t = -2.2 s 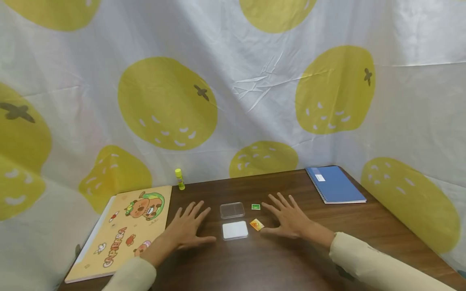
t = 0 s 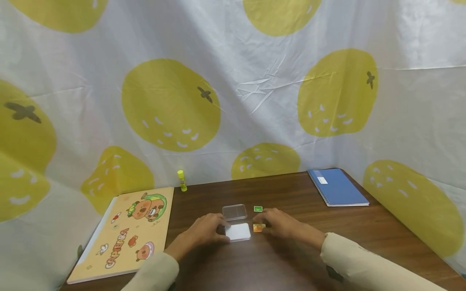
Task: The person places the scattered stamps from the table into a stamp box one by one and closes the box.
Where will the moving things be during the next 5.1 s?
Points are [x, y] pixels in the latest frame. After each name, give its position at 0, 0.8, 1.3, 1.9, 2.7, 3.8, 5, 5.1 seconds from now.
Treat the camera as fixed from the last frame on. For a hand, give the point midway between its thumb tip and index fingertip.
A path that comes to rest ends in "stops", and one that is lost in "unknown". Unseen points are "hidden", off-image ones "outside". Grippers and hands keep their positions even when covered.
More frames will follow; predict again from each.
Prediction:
orange stamp: [258, 228] [257, 226] [244, 228] [235, 231] stops
right hand: [259, 221] [258, 218] [247, 219] [238, 222] [235, 223] [253, 203] [260, 204] [261, 204]

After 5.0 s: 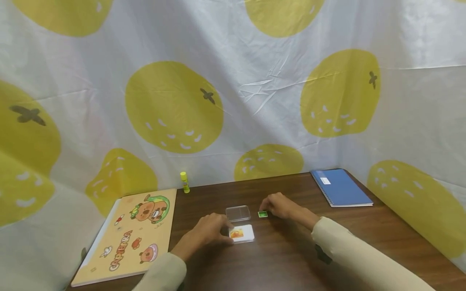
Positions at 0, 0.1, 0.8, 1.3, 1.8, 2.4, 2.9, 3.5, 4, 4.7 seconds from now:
green stamp: [263, 214] [263, 214] [261, 216] [263, 218] [264, 219] [264, 219] [264, 219] [257, 223] [248, 231] [248, 232]
right hand: [263, 205] [264, 205] [262, 211] [263, 214] [265, 215] [265, 216] [266, 211] [259, 215] [250, 222] [251, 224]

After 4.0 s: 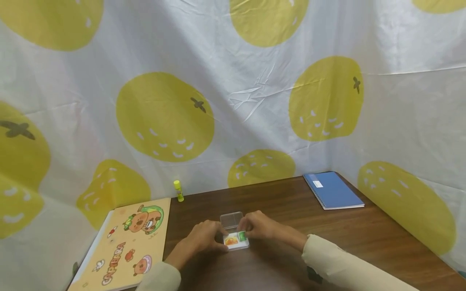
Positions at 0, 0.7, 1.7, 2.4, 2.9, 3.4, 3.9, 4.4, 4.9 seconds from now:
clear plastic box lid: [232, 220] [232, 220] [232, 220] [232, 219] [232, 219] [233, 220] [233, 222] [233, 228] [235, 236]
left hand: [231, 237] [231, 237] [229, 234] [224, 222] [226, 217] [227, 219] [228, 222] [228, 228] [229, 234]
right hand: [244, 228] [245, 229] [246, 228] [248, 217] [243, 215] [244, 216] [244, 218] [245, 225] [247, 230]

